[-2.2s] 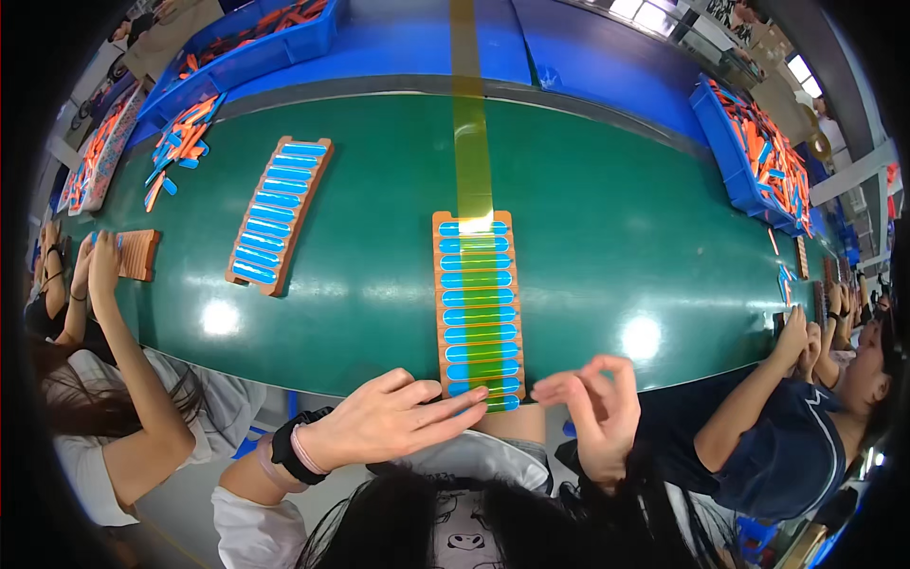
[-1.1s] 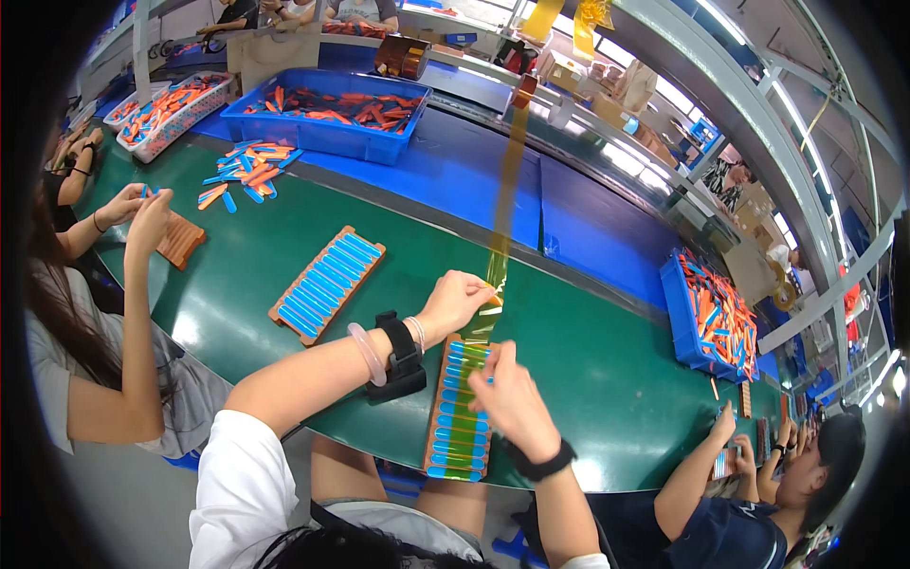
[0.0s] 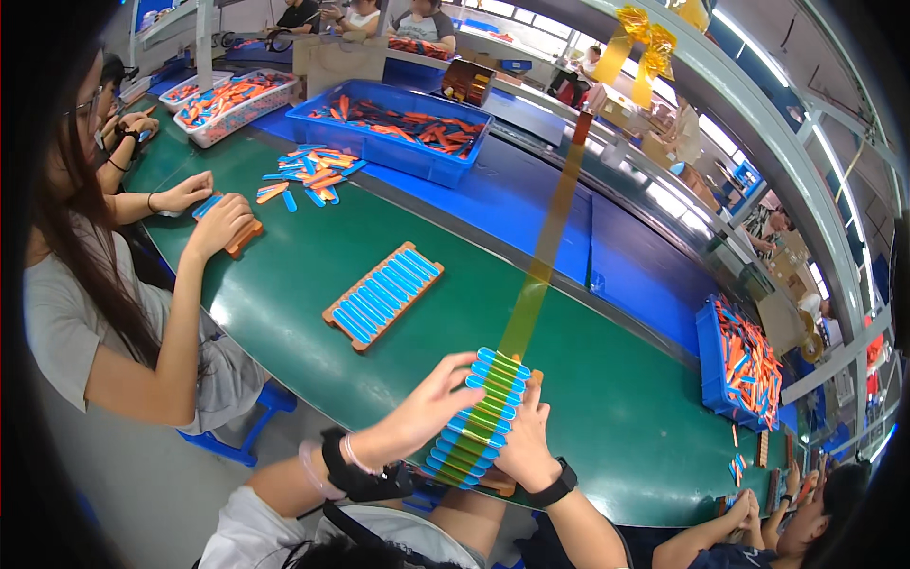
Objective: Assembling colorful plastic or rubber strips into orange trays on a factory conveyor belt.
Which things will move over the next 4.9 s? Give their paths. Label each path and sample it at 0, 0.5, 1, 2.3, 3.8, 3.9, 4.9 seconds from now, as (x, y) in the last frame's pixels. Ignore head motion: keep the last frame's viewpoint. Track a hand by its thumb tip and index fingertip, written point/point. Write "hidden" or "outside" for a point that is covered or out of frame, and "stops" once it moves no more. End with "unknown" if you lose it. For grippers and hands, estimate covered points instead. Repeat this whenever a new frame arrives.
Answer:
orange ridged tray: (512, 427) (586, 399) (656, 369) (650, 364) stops
orange ridged tray: (382, 296) (382, 296) (391, 296) (434, 351) (444, 352) stops
taped chain of blue strips: (476, 417) (456, 417) (456, 417) (473, 474) (465, 477) stops
amber adhesive tape: (539, 277) (522, 279) (522, 279) (529, 323) (518, 338) stops
left hand: (478, 391)/(487, 357) (330, 370)/(296, 320) (371, 363)/(326, 290) (379, 421)/(398, 387) (387, 402)/(406, 351) (382, 401)/(402, 351) (393, 392)/(419, 356)
right hand: (481, 425)/(488, 383) (591, 435)/(568, 403) (640, 381)/(635, 355) (501, 462)/(499, 462) stops

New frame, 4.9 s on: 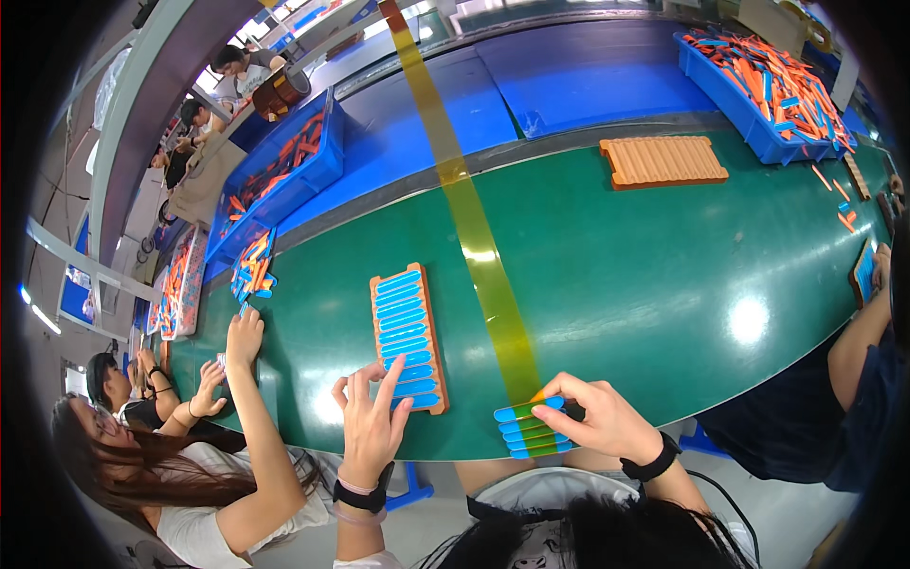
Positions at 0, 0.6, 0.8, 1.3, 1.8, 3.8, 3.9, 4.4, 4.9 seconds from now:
orange ridged tray: (407, 340) (407, 340) (407, 340) (407, 340) (407, 340) (407, 340) (407, 340) (422, 344) (499, 357)
taped chain of blue strips: (533, 428) (532, 427) (535, 426) (529, 427) (531, 429) (539, 423) (542, 420) (559, 416) (562, 444)
amber adhesive tape: (479, 249) (479, 249) (479, 247) (478, 243) (480, 244) (471, 230) (475, 227) (464, 233) (457, 266)
left hand: (407, 400)/(396, 359) (397, 401)/(391, 363) (385, 391)/(369, 338) (393, 372)/(387, 320) (392, 364)/(395, 333) (377, 311)/(377, 265) (382, 348)/(360, 301) (439, 413)/(412, 376) (524, 430)/(485, 391)
right hand: (540, 413)/(548, 403) (539, 413)/(545, 403) (539, 413)/(545, 402) (537, 414)/(543, 403) (538, 415)/(544, 404) (544, 411)/(550, 398) (547, 410)/(553, 398) (563, 393)/(555, 396) (561, 451)/(563, 449)

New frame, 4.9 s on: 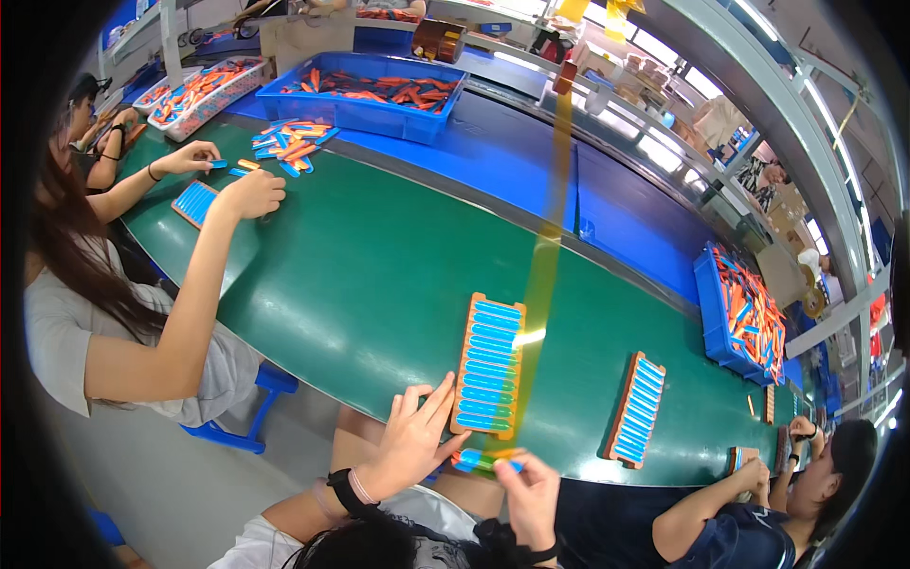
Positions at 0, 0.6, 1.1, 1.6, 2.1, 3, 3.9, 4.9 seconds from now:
orange ridged tray: (489, 366) (512, 395) (516, 390) (516, 390) (516, 390) (516, 390) (499, 383) (417, 197)
taped chain of blue strips: (486, 462) (489, 490) (489, 487) (505, 414) (512, 401) (512, 403) (527, 408) (507, 404)
amber adhesive tape: (542, 284) (539, 297) (536, 290) (536, 287) (540, 278) (550, 245) (566, 252) (553, 242)
left hand: (463, 435)/(458, 386) (464, 484)/(467, 425) (453, 470)/(453, 450) (453, 475)/(452, 476) (489, 426)/(492, 414) (547, 295)/(540, 304) (477, 387)/(517, 388) (519, 367)/(510, 337)
right hand: (496, 464)/(496, 463) (510, 479)/(527, 472) (508, 474)/(533, 479) (544, 478)/(563, 472) (516, 444)/(537, 437) (542, 315)/(559, 305) (560, 404)/(598, 376) (603, 472)/(664, 437)

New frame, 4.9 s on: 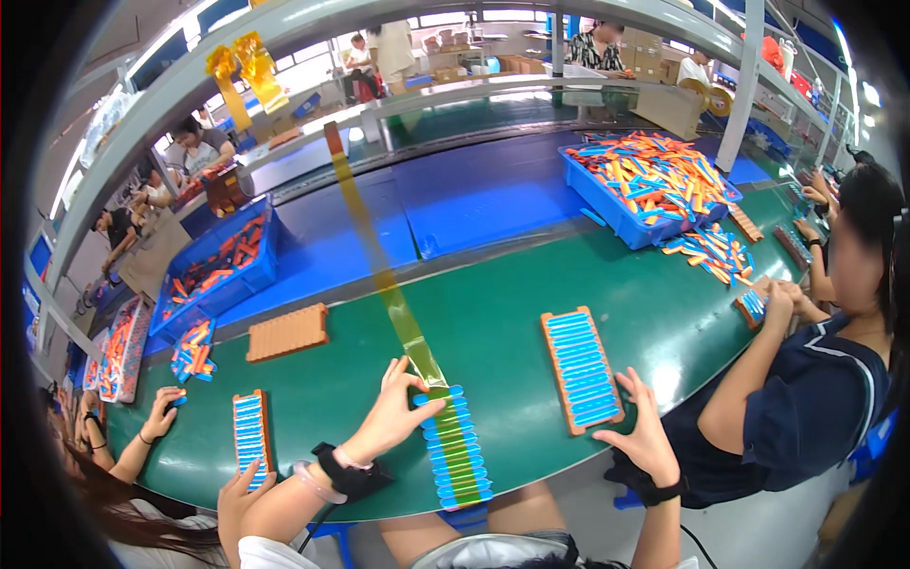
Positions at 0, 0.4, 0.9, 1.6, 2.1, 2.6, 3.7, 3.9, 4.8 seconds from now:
orange ridged tray: (582, 370) (501, 421) (403, 418) (403, 418) (425, 440) (443, 452) (433, 447) stops
taped chain of blue strips: (454, 447) (384, 463) (372, 463) (466, 535) (475, 536) (477, 528) (437, 454) (434, 452) (429, 456)
amber adhesive tape: (391, 292) (336, 318) (328, 320) (385, 338) (400, 356) (401, 353) (392, 354) (385, 349) (369, 309)
left hand: (442, 411)/(422, 390) (349, 423)/(367, 417) (348, 418)/(349, 419) (456, 544)/(455, 538) (437, 513)/(401, 477) (451, 533)/(417, 492) (435, 533)/(448, 515) (418, 500)/(426, 485) (388, 331)/(407, 338)
right hand: (595, 439)/(632, 368) (527, 483)/(552, 423) (419, 446)/(432, 410) (475, 537)/(477, 534) (483, 526)/(495, 504) (485, 513)/(505, 498) (459, 495)/(473, 473) (454, 494)/(467, 472) (406, 358)/(416, 333)

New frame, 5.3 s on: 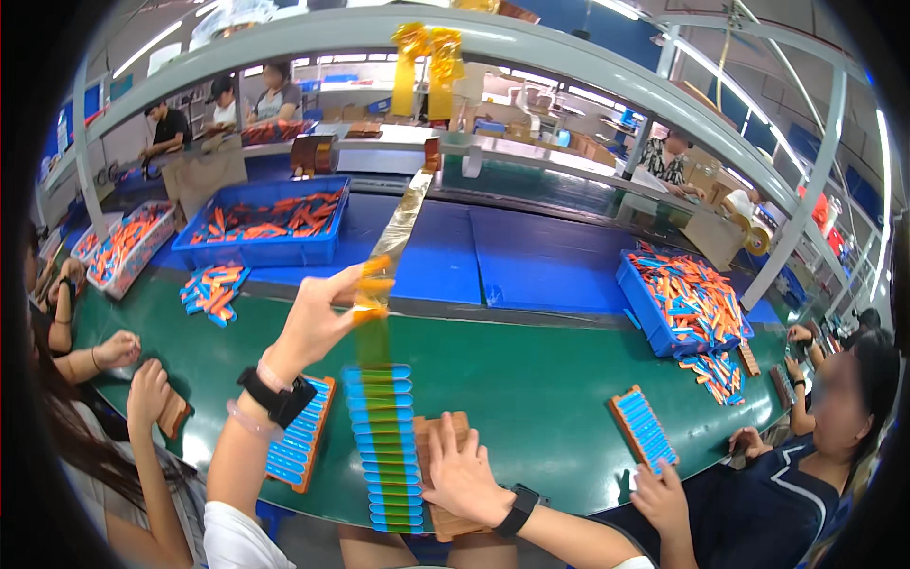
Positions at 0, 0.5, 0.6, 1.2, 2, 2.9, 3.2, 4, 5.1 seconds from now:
orange ridged tray: (449, 474) (461, 386) (497, 359) (588, 338) (680, 422) (680, 422) (680, 422) hidden hidden
taped chain of blue strips: (384, 448) (374, 468) (379, 469) (393, 473) (442, 439) (435, 483) stops
amber adhesive tape: (387, 263) (392, 289) (399, 286) (409, 296) (443, 284) (442, 324) (442, 325) (439, 320) (435, 318)
black utility knife: hidden hidden hidden hidden hidden (489, 428) (459, 432) (472, 431) (500, 410)
left hand: (376, 305)/(378, 258) (359, 389)/(387, 405) (359, 392)/(386, 410) (389, 416)/(407, 419) (436, 427)/(432, 415) (438, 436)/(447, 409) (440, 438)/(451, 406) (435, 440)/(450, 402) (436, 446)/(442, 390)
right hand: (422, 488)/(430, 431) (458, 404)/(428, 363) (482, 375)/(462, 334) (578, 334)/(571, 313) (589, 66)/(580, 53) (495, 433)/(499, 411) (473, 445)/(464, 423) (489, 448)/(457, 422) (517, 413)/(516, 403)

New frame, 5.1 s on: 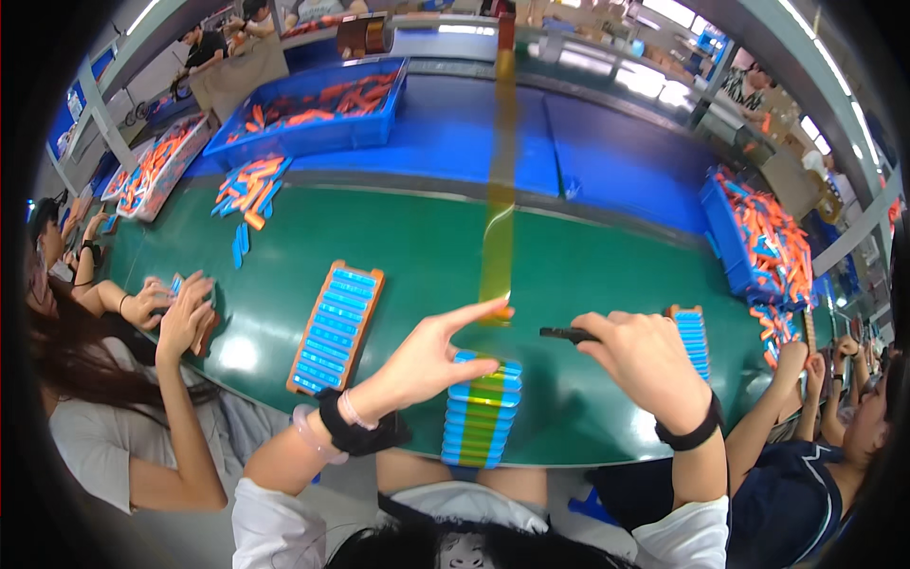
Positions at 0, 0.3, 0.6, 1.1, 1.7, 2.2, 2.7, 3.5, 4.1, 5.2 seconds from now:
taped chain of blue strips: (481, 413) (474, 410) (490, 409) (494, 406) (479, 420) (456, 442) (490, 478) (461, 445) hidden hidden
amber adhesive tape: (500, 213) (488, 188) (499, 179) (492, 186) (499, 215) (496, 219) (498, 229) stops
black utility knife: (572, 334) (747, 30) outside hidden hidden hidden hidden hidden hidden hidden
left hand: (490, 370)/(505, 301) (486, 372)/(496, 306) (501, 376)/(510, 309) (500, 364)/(507, 289) (476, 391)/(467, 309) (441, 441)/(421, 377) (461, 487)/(455, 433) (326, 487)/(329, 471) (391, 440)/(414, 410) (395, 422)/(435, 392)
right hand: (591, 340)/(592, 328) (759, 42)/(765, 35) unknown

